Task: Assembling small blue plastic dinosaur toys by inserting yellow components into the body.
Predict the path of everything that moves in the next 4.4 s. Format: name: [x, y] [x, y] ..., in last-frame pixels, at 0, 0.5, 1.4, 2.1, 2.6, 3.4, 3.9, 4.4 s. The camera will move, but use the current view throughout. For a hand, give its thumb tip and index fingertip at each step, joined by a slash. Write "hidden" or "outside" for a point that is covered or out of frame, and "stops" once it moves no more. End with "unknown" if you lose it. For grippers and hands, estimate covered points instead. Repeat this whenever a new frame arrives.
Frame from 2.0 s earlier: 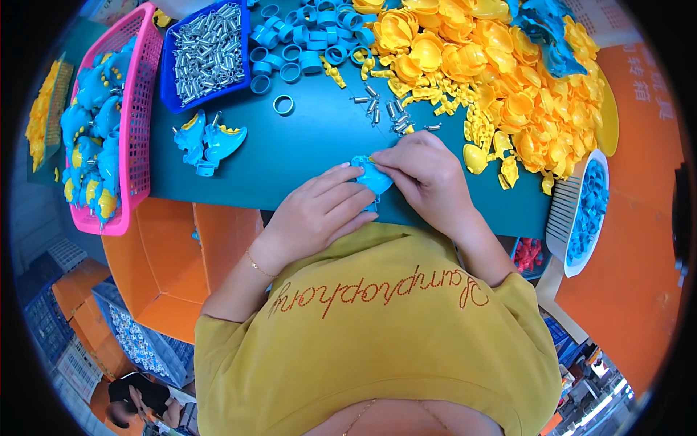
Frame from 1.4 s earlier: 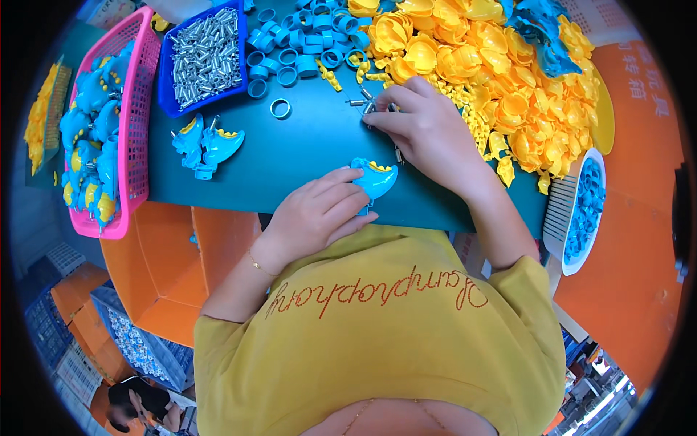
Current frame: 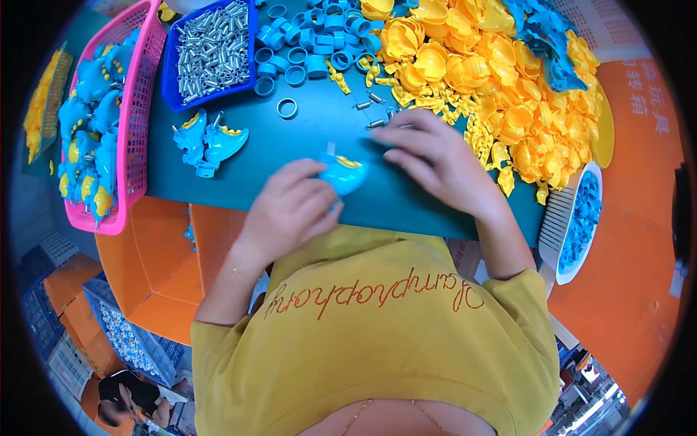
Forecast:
blue dinosaur body half: [343, 174] [256, 155] stops
blue dinosaur body half: hidden hidden hidden hidden [378, 127] [373, 204] [373, 205] [359, 191]
yellow toothed strip: [348, 162] [266, 142] stops
small metal pin: [331, 148] [249, 126] stops
small metal pin: hidden hidden hidden [398, 155] [428, 132] hidden hidden [351, 165]
left hand: [332, 205]/[329, 195] [262, 144]/[247, 115] outside outside [336, 144]/[353, 133] [351, 229]/[356, 217] [349, 230]/[356, 216] [347, 219]/[348, 209]
right hand: [394, 157]/[380, 139] [396, 118]/[402, 115] [419, 149]/[418, 136] [405, 163]/[404, 150] [431, 143]/[427, 127] [386, 186]/[369, 181] [390, 191]/[371, 182] [352, 91]/[342, 82]

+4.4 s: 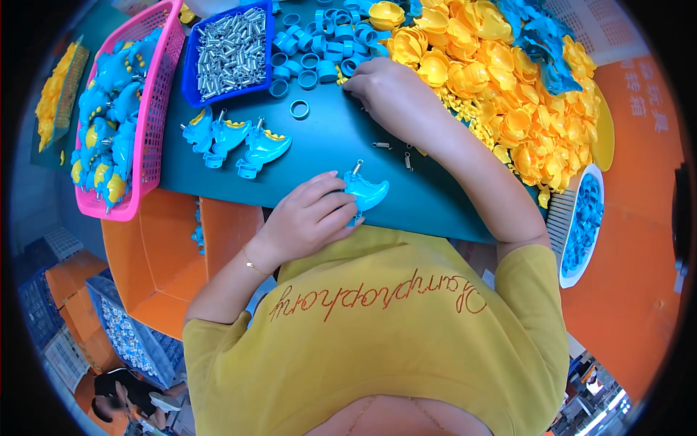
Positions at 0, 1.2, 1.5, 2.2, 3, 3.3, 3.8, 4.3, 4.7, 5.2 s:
blue dinosaur body half: [365, 192] [365, 192] [364, 191] [291, 127] [290, 121] stops
blue dinosaur body half: hidden hidden hidden hidden hidden [381, 178] [377, 195] [380, 191] [378, 191] [372, 186]
yellow toothed strip: hidden [364, 177] [363, 175] [295, 117] [296, 109] stops
small metal pin: [357, 167] [355, 166] [354, 165] [279, 109] [278, 101] stops
small metal pin: hidden hidden hidden hidden [408, 143] [408, 146] [378, 173] [378, 169] [379, 166] [368, 161]
left hand: [353, 220]/[353, 209] [358, 220]/[359, 208] [358, 219]/[358, 208] [294, 159]/[284, 146] outside [350, 189]/[364, 176] [363, 216]/[367, 205] [363, 215]/[371, 204] [365, 215]/[369, 205] [365, 212]/[372, 200]
right hand: [359, 97]/[349, 88] [400, 199]/[374, 181] [394, 202]/[371, 181] [385, 145]/[383, 137] [408, 155]/[410, 139] [415, 154]/[413, 143] [391, 178]/[384, 169] [400, 179]/[383, 171] [411, 158]/[396, 146] [435, 113]/[438, 105]

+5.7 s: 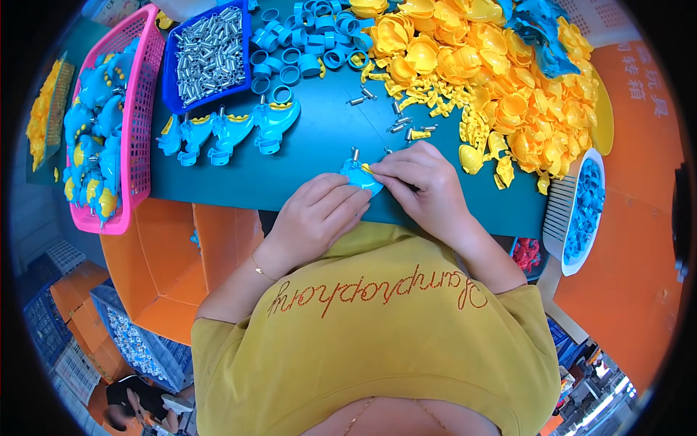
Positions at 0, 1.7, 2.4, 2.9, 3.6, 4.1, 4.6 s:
blue dinosaur body half: [360, 179] [229, 171] stops
blue dinosaur body half: hidden hidden hidden [348, 179] [359, 187] [365, 174] [367, 173]
yellow toothed strip: [367, 169] [236, 157] stops
yellow toothed strip: hidden hidden hidden [405, 98] [387, 163] [379, 170] [375, 167]
small metal pin: [355, 155] hidden hidden hidden [220, 153] stops
left hand: [360, 212]/[368, 194] [234, 11]/outside outside [344, 201]/[347, 191] [356, 213]/[358, 199] [358, 208]/[372, 190] [358, 208]/[375, 193]
right hand: [380, 180]/[375, 168] [404, 88]/[412, 80] [401, 100]/[396, 90] [401, 114]/[396, 89] [384, 176]/[385, 165] [383, 180]/[387, 173] [389, 187]/[382, 172]

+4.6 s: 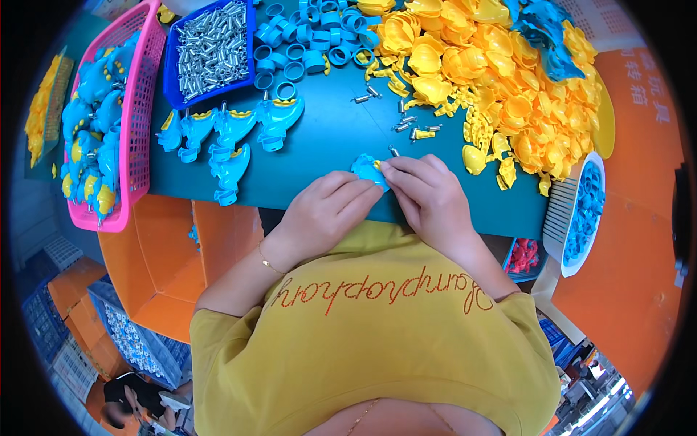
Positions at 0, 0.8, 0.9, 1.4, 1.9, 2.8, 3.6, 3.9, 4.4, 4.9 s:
blue dinosaur body half: [369, 172] [374, 176] [375, 177] [376, 179] [319, 201] [190, 203] [190, 175] [188, 178] stops
yellow toothed strip: [378, 166] [383, 170] [385, 171] [386, 176] [330, 192] [189, 194] [189, 166] stops
small metal pin: [394, 153] [389, 160] [389, 159] [375, 157] [310, 170] [173, 189] [174, 163] stops
left hand: [360, 207]/[378, 192] [361, 205]/[375, 192] [362, 206]/[374, 193] [364, 207]/[374, 198] [306, 227]/[313, 219] [205, 220]/[197, 215] [205, 188]/[189, 176] [197, 193]/[175, 184] [189, 197]/[167, 195] [174, 197]/[154, 199]
right hand: [391, 186]/[385, 171] [396, 167]/[395, 153] [397, 165]/[397, 153] [392, 168]/[380, 156] [416, 145]/[404, 128] [428, 135]/[427, 124] stops

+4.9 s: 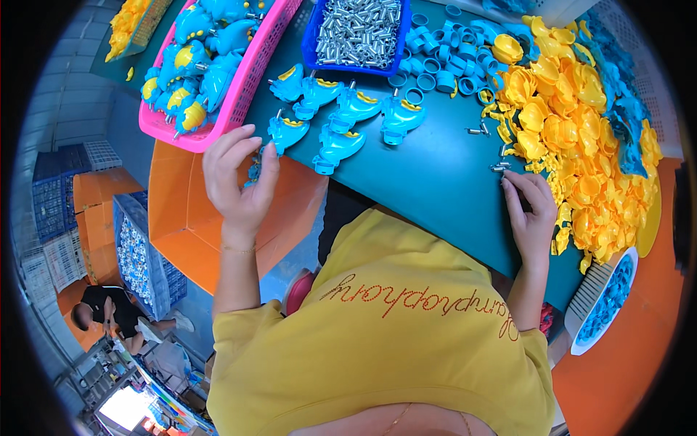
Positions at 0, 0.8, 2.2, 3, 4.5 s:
small metal pin: hidden hidden [469, 194] [470, 200] [457, 186]
left hand: [270, 145]/[254, 137] outside [437, 246]/[447, 223] [434, 247]/[453, 230] [444, 245]/[452, 227]
right hand: [508, 184]/[510, 174] [500, 190]/[507, 179] [477, 198]/[472, 192] [477, 197]/[474, 201] [510, 201]/[515, 188]

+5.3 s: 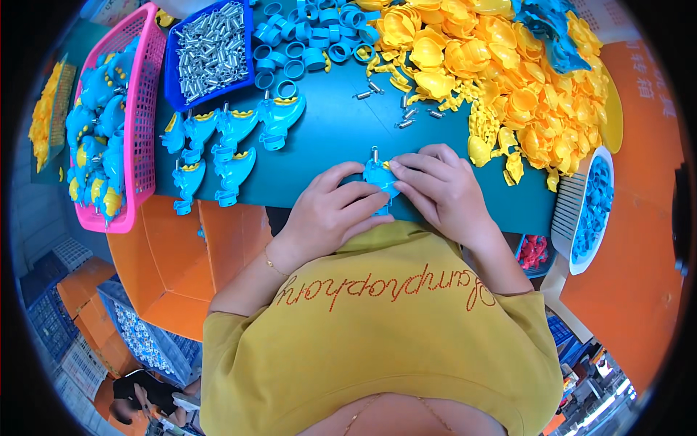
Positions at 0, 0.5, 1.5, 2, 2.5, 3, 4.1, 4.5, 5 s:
blue dinosaur body half: [381, 180] [295, 178] [263, 168] stops
yellow toothed strip: [388, 166] [298, 166] [268, 154] stops
small metal pin: [375, 155] [277, 159] [249, 147] stops
small metal pin: hidden hidden hidden [393, 124] [404, 126] [382, 160] [387, 151] [381, 159] [379, 156]
left hand: [385, 220]/[383, 199] [300, 212]/[290, 201] outside outside [360, 212]/[379, 199] [383, 221]/[385, 198] [380, 225]/[390, 203] [380, 224]/[386, 203] [385, 221]/[386, 200]
right hand: [400, 185]/[396, 171] [430, 139]/[429, 125] [430, 118]/[437, 106] [406, 136]/[396, 126] [410, 132]/[405, 124] [385, 157]/[383, 160] [380, 162]/[377, 154] [426, 132]/[428, 124] [421, 114]/[421, 102]

